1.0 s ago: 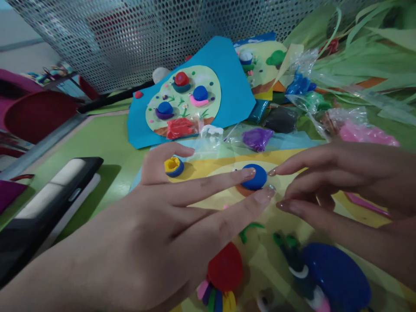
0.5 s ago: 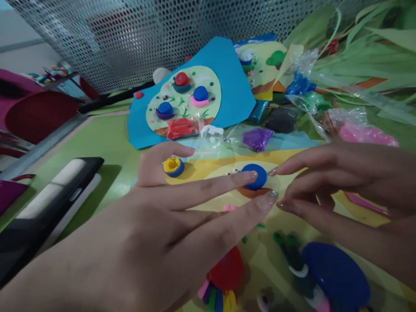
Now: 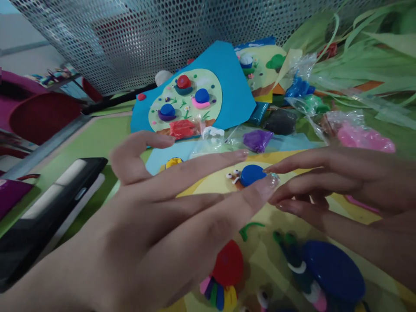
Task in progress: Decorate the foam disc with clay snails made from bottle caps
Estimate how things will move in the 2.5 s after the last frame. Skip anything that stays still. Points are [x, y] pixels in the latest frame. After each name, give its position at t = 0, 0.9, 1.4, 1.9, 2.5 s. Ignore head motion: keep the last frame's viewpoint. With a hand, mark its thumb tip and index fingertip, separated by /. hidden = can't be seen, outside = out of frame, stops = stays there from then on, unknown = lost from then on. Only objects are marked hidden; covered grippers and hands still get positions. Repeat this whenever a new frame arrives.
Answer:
left hand: [213, 216]/[267, 192] [227, 245]/[306, 264] [229, 275]/[281, 280] [234, 274]/[259, 278] [252, 229]/[258, 240]
right hand: [283, 202]/[274, 190] [286, 215]/[262, 164] [275, 223]/[254, 166] [274, 231]/[253, 176] unknown

